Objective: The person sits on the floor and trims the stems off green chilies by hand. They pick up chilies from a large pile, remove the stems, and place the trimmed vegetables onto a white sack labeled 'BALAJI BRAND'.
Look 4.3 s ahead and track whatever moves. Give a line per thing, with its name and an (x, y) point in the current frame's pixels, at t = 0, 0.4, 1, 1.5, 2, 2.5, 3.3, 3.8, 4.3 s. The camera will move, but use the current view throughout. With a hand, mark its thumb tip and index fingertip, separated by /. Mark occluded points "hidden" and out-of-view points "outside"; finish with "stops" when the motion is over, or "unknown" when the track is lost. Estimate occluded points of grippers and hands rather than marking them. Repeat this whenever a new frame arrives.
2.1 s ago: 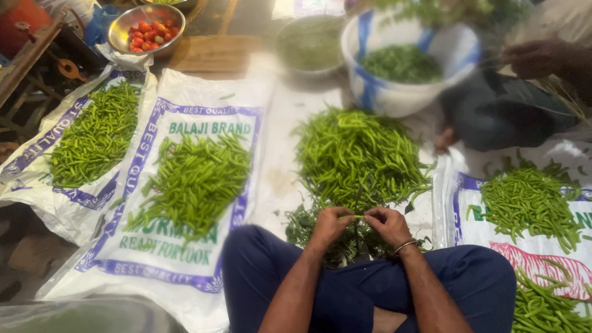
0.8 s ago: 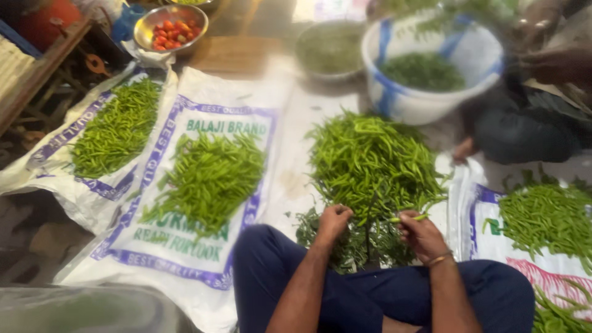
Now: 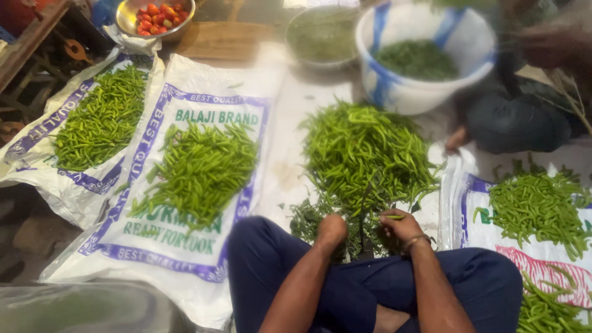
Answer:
green chili: (393, 217) (365, 220) hidden hidden hidden hidden hidden hidden hidden
green chili: hidden hidden hidden hidden hidden (406, 217) (374, 221) (369, 216) (324, 188)
left hand: (350, 226)/(344, 226) (360, 221)/(357, 216) (323, 192)/(325, 195) (351, 224)/(346, 222) (344, 213)/(338, 212) (350, 212)/(347, 210) (362, 233)/(362, 223) (368, 220)/(368, 214) (330, 186)/(328, 188)
right hand: (380, 219)/(378, 216) (374, 223)/(373, 220) (397, 212)/(400, 207) (377, 222)/(375, 214) (422, 197)/(423, 193) (400, 219)/(398, 207) (377, 228)/(373, 223) (378, 217)/(375, 214) (415, 196)/(415, 194)

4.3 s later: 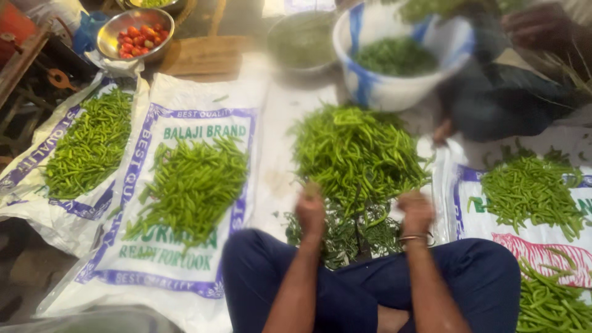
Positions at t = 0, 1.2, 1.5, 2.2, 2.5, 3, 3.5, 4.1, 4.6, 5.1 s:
green chili: hidden (360, 217) (363, 219) (347, 217) hidden hidden hidden hidden hidden hidden
green chili: hidden hidden hidden hidden hidden hidden (381, 209) (360, 211) (353, 212) (268, 174)
left hand: (315, 186)/(313, 188) (348, 210)/(348, 210) (354, 231)/(351, 224) (346, 214)/(344, 213) (283, 187)/(277, 188) (331, 197)/(331, 195) (343, 210)/(343, 208) (353, 221)/(350, 212) (353, 217)/(352, 209) (286, 182)/(279, 180)
right hand: (399, 187)/(398, 186) (369, 219)/(363, 213) (374, 220)/(370, 209) (367, 220)/(367, 217) (413, 191)/(421, 190) (390, 190)/(396, 178) (369, 210)/(369, 205) (365, 211)/(363, 208) (363, 212)/(363, 207) (429, 184)/(432, 179)

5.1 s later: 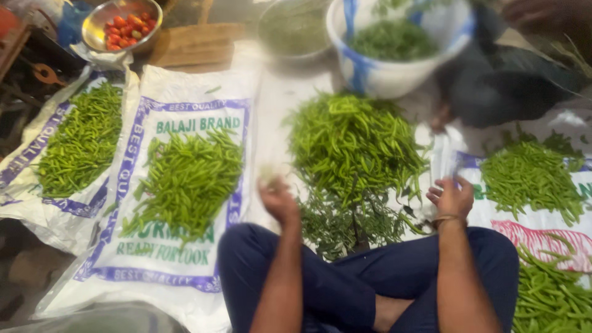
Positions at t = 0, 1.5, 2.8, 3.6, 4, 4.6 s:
small pile of long green chilies: (551, 289) (551, 289) (551, 289) (551, 289) outside outside
left hand: (287, 184)/(281, 182) (331, 206)/(321, 200) (354, 214)/(347, 214) (359, 217)/(356, 214) (358, 214)/(355, 211) (354, 215)/(351, 212)
right hand: (432, 184)/(436, 179) (421, 190)/(423, 188) (416, 203)/(415, 196) outside outside (529, 237)/(533, 226)

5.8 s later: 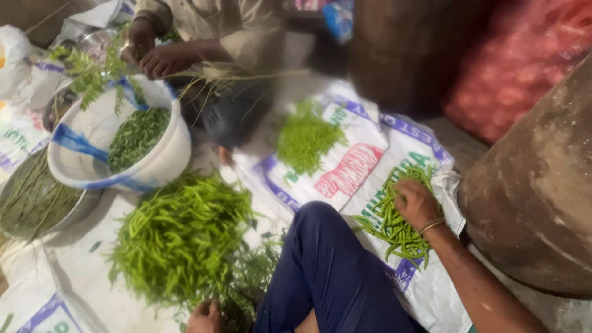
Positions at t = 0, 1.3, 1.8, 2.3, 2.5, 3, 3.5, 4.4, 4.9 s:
small pile of long green chilies: (403, 215) (414, 218) (358, 281) stops
green chili: hidden hidden hidden (231, 277) (221, 300) (220, 304) (227, 296) hidden hidden
left hand: (217, 294)/(214, 296) (209, 300)/(205, 300) (177, 327)/(176, 323) (203, 328)/(202, 319) (210, 324)/(213, 317) (199, 319)/(207, 309) (206, 311)/(210, 308) (190, 327)/(187, 323) (197, 318)/(199, 315)
right hand: (399, 195)/(398, 184) (389, 226)/(387, 223) (283, 246)/(283, 238) (236, 277)/(231, 278) (226, 299)/(219, 299) (229, 297)/(227, 290) (229, 293)/(227, 287) (231, 240)/(242, 234) (223, 290)/(227, 290)

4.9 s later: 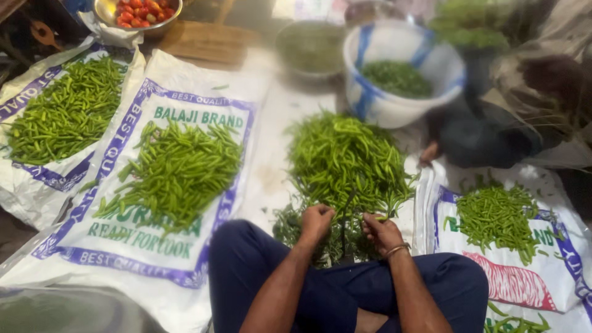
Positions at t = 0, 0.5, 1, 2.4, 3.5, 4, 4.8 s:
green chili: (377, 219) (373, 215) (354, 216) hidden hidden hidden hidden
left hand: (333, 211)/(331, 210) (341, 211)/(340, 207) (348, 222)/(345, 212) (326, 196)/(327, 198) (328, 205)/(327, 204) (333, 217)/(333, 217) (343, 219)/(343, 212)
right hand: (366, 216)/(365, 219) (359, 215)/(361, 217) (359, 216)/(356, 212) (359, 195)/(368, 187) (365, 215)/(367, 211) (365, 219)/(368, 216) (358, 219)/(358, 212)

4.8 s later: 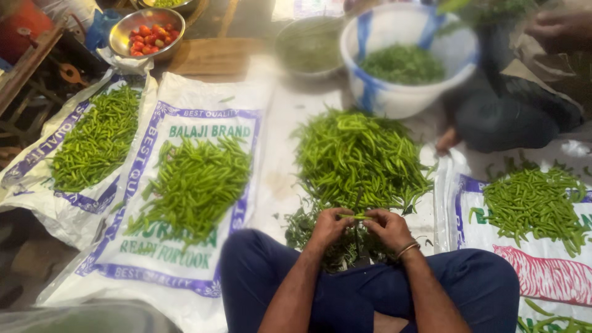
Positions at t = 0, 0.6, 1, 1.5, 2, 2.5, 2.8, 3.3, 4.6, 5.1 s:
green chili: hidden hidden (395, 210) (370, 217) (358, 220) (318, 196) hidden hidden hidden hidden
left hand: (352, 221)/(352, 214) (279, 189)/(279, 188) (315, 196)/(319, 198) (351, 215)/(349, 210) (360, 227)/(359, 216) (322, 196)/(322, 195) (298, 188)/(302, 188) (336, 206)/(338, 208) (353, 216)/(349, 213) (348, 224)/(343, 221)
right hand: (368, 220)/(368, 212) (424, 196)/(426, 193) (402, 211)/(402, 208) (387, 219)/(386, 215) (372, 223)/(371, 218) (408, 208)/(407, 206) (395, 187)/(398, 184) (384, 211)/(388, 209) (413, 222)/(410, 217) (372, 208)/(376, 203)

